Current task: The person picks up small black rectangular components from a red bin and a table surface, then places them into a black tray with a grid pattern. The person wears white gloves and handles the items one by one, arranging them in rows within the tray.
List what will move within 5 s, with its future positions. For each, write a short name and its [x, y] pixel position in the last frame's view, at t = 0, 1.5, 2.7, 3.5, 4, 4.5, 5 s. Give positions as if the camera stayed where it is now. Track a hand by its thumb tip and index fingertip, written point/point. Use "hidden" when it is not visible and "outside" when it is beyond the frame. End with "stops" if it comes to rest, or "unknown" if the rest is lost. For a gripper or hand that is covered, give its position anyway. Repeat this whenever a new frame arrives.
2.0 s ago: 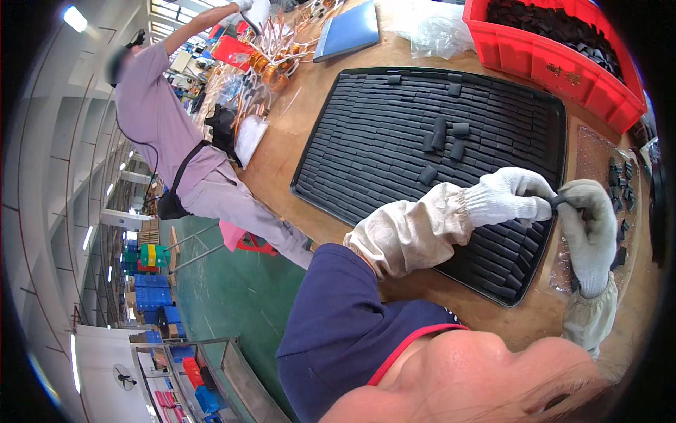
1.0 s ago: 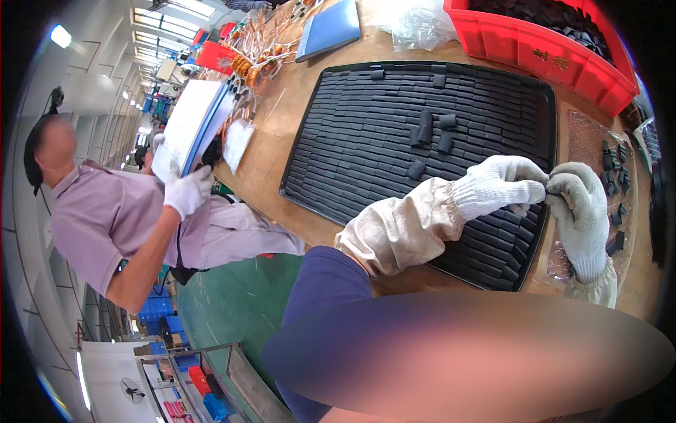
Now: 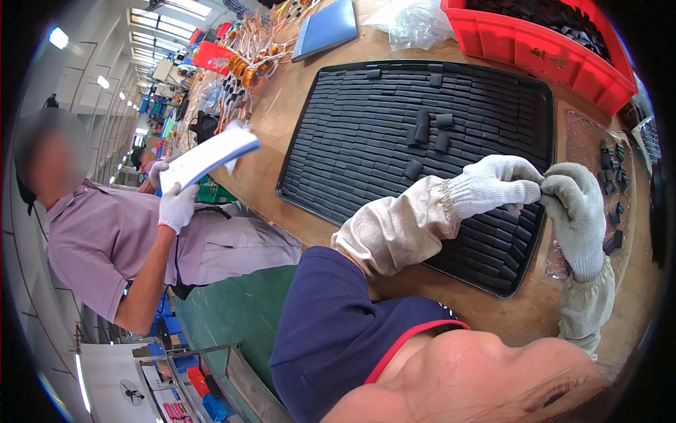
small black rectangular component: [542, 186] [533, 186] [559, 147] hidden hidden hidden hidden
small black rectangular component: [445, 121] [445, 121] [445, 121] hidden hidden hidden [474, 168]
left hand: [536, 192]/[540, 186] [534, 200]/[533, 184] [515, 204]/[526, 195] [463, 139]/[461, 115] [462, 138]/[466, 130] [492, 158]/[499, 149] [498, 179]/[510, 174]
right hand: [548, 201]/[552, 188] [549, 206]/[541, 183] [568, 155]/[568, 138] [601, 165]/[600, 149] [602, 186]/[602, 175] [545, 175]/[548, 153] [518, 181]/[511, 167]

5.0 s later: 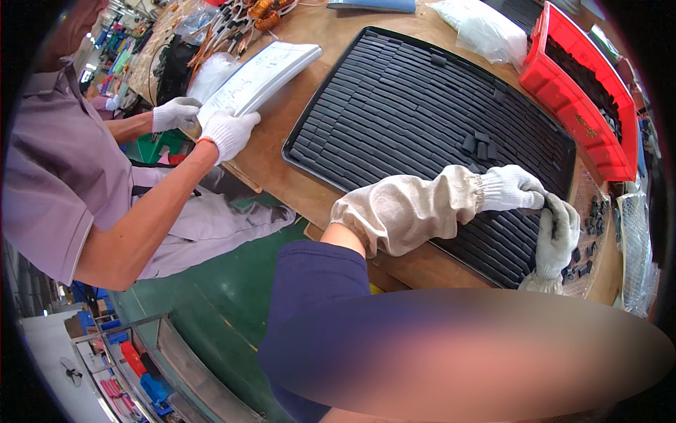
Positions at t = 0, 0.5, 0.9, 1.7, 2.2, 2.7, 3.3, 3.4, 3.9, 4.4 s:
left hand: [539, 206]/[540, 202] [539, 219]/[541, 206] [539, 217]/[538, 208] [535, 218]/[536, 208] [535, 214]/[536, 206] [532, 215]/[532, 204] stops
right hand: [549, 211]/[551, 201] [549, 218]/[552, 210] [552, 217]/[558, 208] [548, 219]/[552, 212] [545, 218]/[550, 207] [541, 217]/[544, 203] stops

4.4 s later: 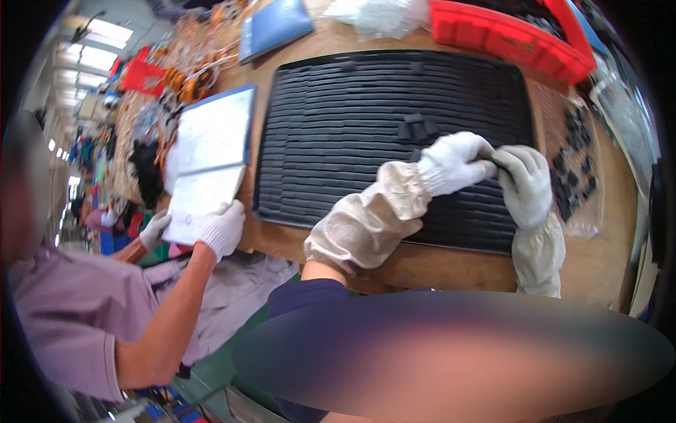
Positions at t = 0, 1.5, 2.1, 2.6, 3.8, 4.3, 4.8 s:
small black rectangular component: [431, 127] hidden [478, 131] [506, 166] [509, 168] [504, 163] [542, 137]
left hand: [493, 173]/[490, 160] [448, 117]/[436, 111] [476, 129]/[483, 120] [502, 168]/[506, 159] [504, 175]/[502, 167] [500, 176]/[495, 164] [494, 163]/[497, 161]
right hand: [504, 170]/[498, 154] [571, 135]/[572, 123] [552, 142]/[545, 130] [518, 171]/[513, 157] [517, 173]/[516, 158] [511, 169]/[507, 154] [546, 147]/[550, 130]

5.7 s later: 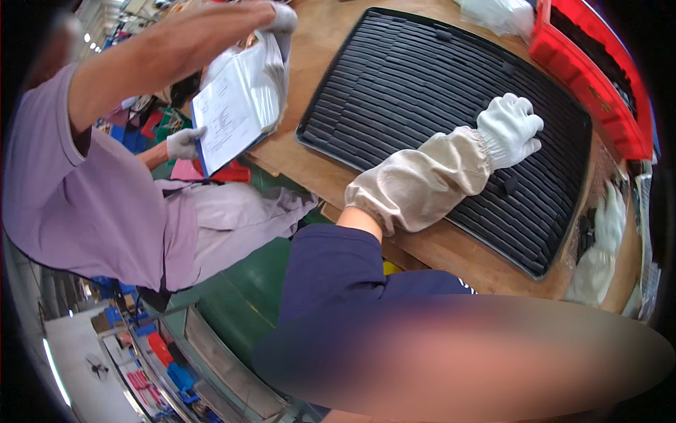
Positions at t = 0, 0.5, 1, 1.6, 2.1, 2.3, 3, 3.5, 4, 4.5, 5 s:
small black rectangular component: hidden hidden hidden hidden hidden [530, 137] [558, 187] stops
left hand: [536, 149]/[536, 129] [498, 114]/[499, 109] [522, 111]/[526, 106] [497, 134]/[497, 118] [518, 144]/[519, 133] [525, 146]/[530, 132] [545, 189]/[547, 179] stops
right hand: [605, 199]/[610, 182] [602, 227]/[605, 219] [598, 237]/[602, 226] [607, 226]/[612, 221] [607, 201]/[613, 201] [613, 198]/[619, 195] [561, 196]/[565, 184] stops

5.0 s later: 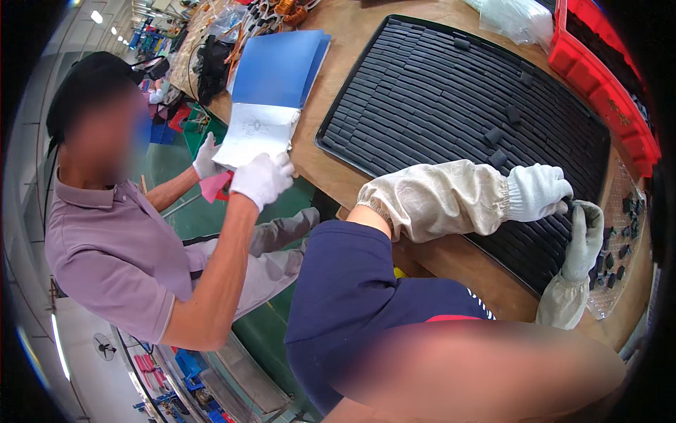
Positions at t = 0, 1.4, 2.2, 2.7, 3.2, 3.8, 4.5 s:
small black rectangular component: [571, 203] [558, 197] hidden hidden hidden hidden hidden
small black rectangular component: [512, 114] [512, 114] [512, 114] hidden hidden hidden [558, 149]
left hand: [560, 210]/[563, 198] [557, 205]/[555, 199] [560, 153]/[563, 156] [517, 120]/[516, 93] [549, 138]/[544, 129] [549, 125]/[555, 136] [547, 148]/[552, 141]
right hand: [578, 211]/[579, 204] [561, 207]/[565, 199] [603, 162]/[606, 151] [616, 175]/[616, 157] [627, 210]/[635, 199] [629, 195]/[638, 190] [579, 166]/[582, 155]

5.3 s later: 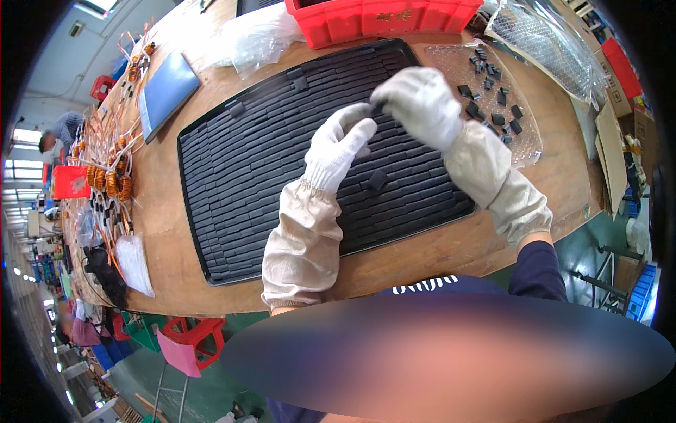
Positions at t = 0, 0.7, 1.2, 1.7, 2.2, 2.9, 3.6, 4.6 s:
small black rectangular component: [237, 109] hidden hidden [400, 111] [404, 111] [389, 111] hidden hidden
left hand: [369, 121]/[368, 112] [245, 103]/[241, 94] [242, 98]/[238, 99] [394, 118]/[392, 111] [400, 123]/[398, 114] [382, 114]/[385, 106] [394, 68]/[394, 58] [298, 85]/[291, 79]
right hand: [390, 105]/[380, 100] [424, 67]/[411, 62] [474, 63]/[470, 53] [412, 103]/[403, 89] [407, 116]/[410, 102] [417, 95]/[417, 86] [496, 57]/[495, 46] [480, 78]/[480, 66]

